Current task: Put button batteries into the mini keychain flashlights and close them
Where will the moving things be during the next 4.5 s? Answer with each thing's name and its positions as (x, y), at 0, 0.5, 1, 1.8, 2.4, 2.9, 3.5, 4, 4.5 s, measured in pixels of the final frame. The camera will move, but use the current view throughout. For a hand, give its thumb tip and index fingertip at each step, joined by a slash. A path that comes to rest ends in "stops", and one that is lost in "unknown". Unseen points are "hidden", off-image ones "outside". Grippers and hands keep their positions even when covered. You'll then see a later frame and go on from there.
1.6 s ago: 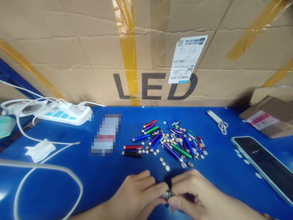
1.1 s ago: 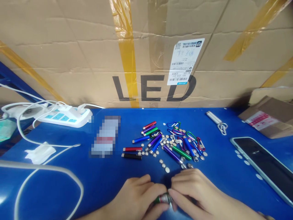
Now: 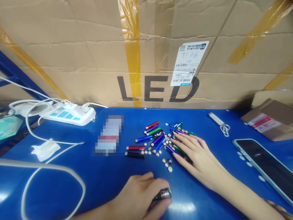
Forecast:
green mini flashlight: (162, 195) (162, 195) (162, 195) (162, 195) (162, 195) (162, 195) (158, 187) (162, 187) (164, 192)
silver flashlight end cap: hidden hidden hidden hidden hidden hidden (176, 161) (171, 186) (172, 193)
left hand: (168, 196)/(168, 195) (167, 196)/(168, 195) (167, 195)/(168, 196) (167, 195)/(167, 196) (166, 195)/(167, 196) (168, 196)/(168, 197) (163, 187)/(165, 187) (167, 191)/(167, 190) (170, 194)/(166, 201)
right hand: (175, 154)/(170, 140) (175, 152)/(170, 143) (181, 153)/(179, 153) (174, 159)/(164, 151) (174, 159)/(166, 154) (175, 159)/(169, 156) (175, 162)/(178, 163) (169, 182)/(172, 188) (173, 185)/(174, 196)

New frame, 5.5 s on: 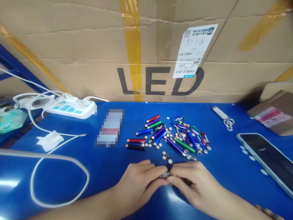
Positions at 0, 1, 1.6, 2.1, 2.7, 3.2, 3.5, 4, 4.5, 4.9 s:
green mini flashlight: (163, 175) (152, 165) (156, 174) (157, 175) (157, 176) (160, 177) (160, 169) (162, 174) (166, 187) (167, 191)
silver flashlight end cap: (168, 174) (175, 150) hidden hidden hidden hidden hidden hidden hidden hidden
silver flashlight end cap: hidden hidden hidden hidden (169, 166) (172, 179) (171, 175) (169, 174) (173, 188) (173, 192)
left hand: (168, 179)/(165, 179) (156, 163)/(158, 168) (161, 173)/(162, 176) (162, 176)/(162, 178) (166, 179)/(165, 177) (168, 185)/(166, 180) (159, 170)/(163, 169) (162, 175)/(168, 172) (167, 187)/(169, 185) (166, 191)/(168, 188)
right hand: (166, 175)/(177, 191) (178, 152)/(182, 164) (173, 148)/(171, 149) (151, 141)/(149, 141) (167, 169)/(166, 164) (179, 181)/(167, 178) (177, 176)/(164, 172) (168, 177)/(174, 177) (173, 205)/(179, 189) (171, 209)/(178, 194)

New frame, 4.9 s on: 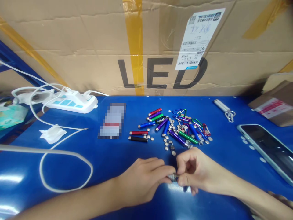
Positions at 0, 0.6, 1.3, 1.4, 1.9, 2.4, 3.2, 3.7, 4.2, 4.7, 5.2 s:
green mini flashlight: (171, 177) (170, 172) (172, 176) (171, 174) (166, 171) (171, 182) (175, 188) (169, 179) (173, 187) (174, 186) (167, 173)
silver flashlight end cap: (177, 178) (177, 173) (176, 175) (176, 173) (183, 158) (188, 125) hidden hidden hidden hidden hidden
silver flashlight end cap: hidden hidden hidden hidden hidden hidden hidden hidden hidden (178, 126) (179, 154)
left hand: (171, 177)/(172, 176) (170, 172)/(173, 173) (167, 176)/(174, 172) (168, 176)/(174, 170) (172, 174)/(175, 172) (177, 186)/(178, 179) (181, 191)/(177, 182) (177, 187)/(173, 177) (180, 198)/(174, 180) (180, 193)/(174, 179) (175, 177)/(172, 172)
right hand: (176, 192)/(181, 181) (178, 181)/(184, 176) (174, 168)/(181, 193) (174, 166)/(183, 192) (180, 153)/(194, 178) (191, 125)/(190, 131) (177, 142)/(170, 124) (181, 125)/(170, 121) (166, 117)/(164, 118) (180, 125)/(179, 125) (187, 150)/(177, 154)

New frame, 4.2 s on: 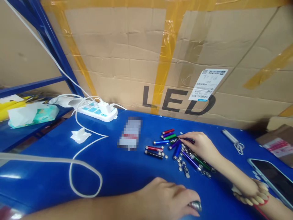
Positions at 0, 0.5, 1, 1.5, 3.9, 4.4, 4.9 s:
green mini flashlight: (195, 205) (195, 205) (188, 190) (186, 193) (185, 197) stops
silver flashlight end cap: hidden (191, 148) (196, 176) (193, 177) (200, 178) stops
left hand: (204, 215)/(194, 199) (203, 211)/(193, 199) (197, 195)/(192, 191) (192, 194)/(190, 193) (189, 199)/(192, 197) (189, 200)/(192, 198) (187, 199)/(190, 195)
right hand: (181, 138)/(177, 138) (195, 147)/(192, 148) (205, 171)/(194, 175) (208, 178)/(191, 182) unknown

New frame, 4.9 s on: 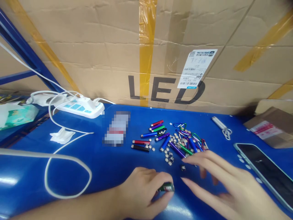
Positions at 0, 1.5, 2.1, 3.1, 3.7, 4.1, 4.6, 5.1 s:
green mini flashlight: (165, 188) (177, 182) (177, 183) (173, 175) (181, 183) (183, 178) (176, 180) (180, 193)
silver flashlight end cap: (183, 168) (194, 188) (191, 185) (183, 177) (185, 183) (191, 181) (183, 181) (184, 194)
left hand: (168, 191)/(172, 187) (176, 185)/(181, 178) (175, 185)/(179, 177) (174, 179)/(173, 172) (193, 191)/(188, 183) (181, 182)/(183, 175) (174, 180)/(179, 181) (168, 190)/(181, 187)
right hand: (193, 183)/(189, 164) (188, 196)/(182, 180) (185, 189)/(180, 173) (184, 177)/(180, 176) (191, 186)/(192, 198) (190, 181)/(197, 200) (182, 183)/(184, 197) (181, 192)/(185, 212)

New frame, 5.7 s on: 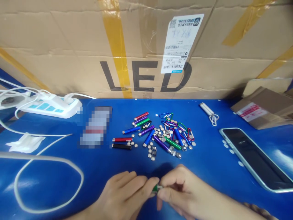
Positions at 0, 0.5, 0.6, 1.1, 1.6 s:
green mini flashlight: (155, 189) (132, 162) (134, 168) (137, 170) (133, 168)
silver flashlight end cap: (160, 189) (143, 154) (144, 160) (143, 161) (140, 159)
left hand: (146, 190)/(156, 180) (139, 161)/(142, 157) (142, 166)/(145, 163) (146, 169)/(147, 171) (143, 170)/(147, 165)
right hand: (151, 192)/(159, 215) (178, 136)/(177, 137) (179, 134)/(176, 133) (172, 140)/(168, 128) (178, 134)/(173, 126)

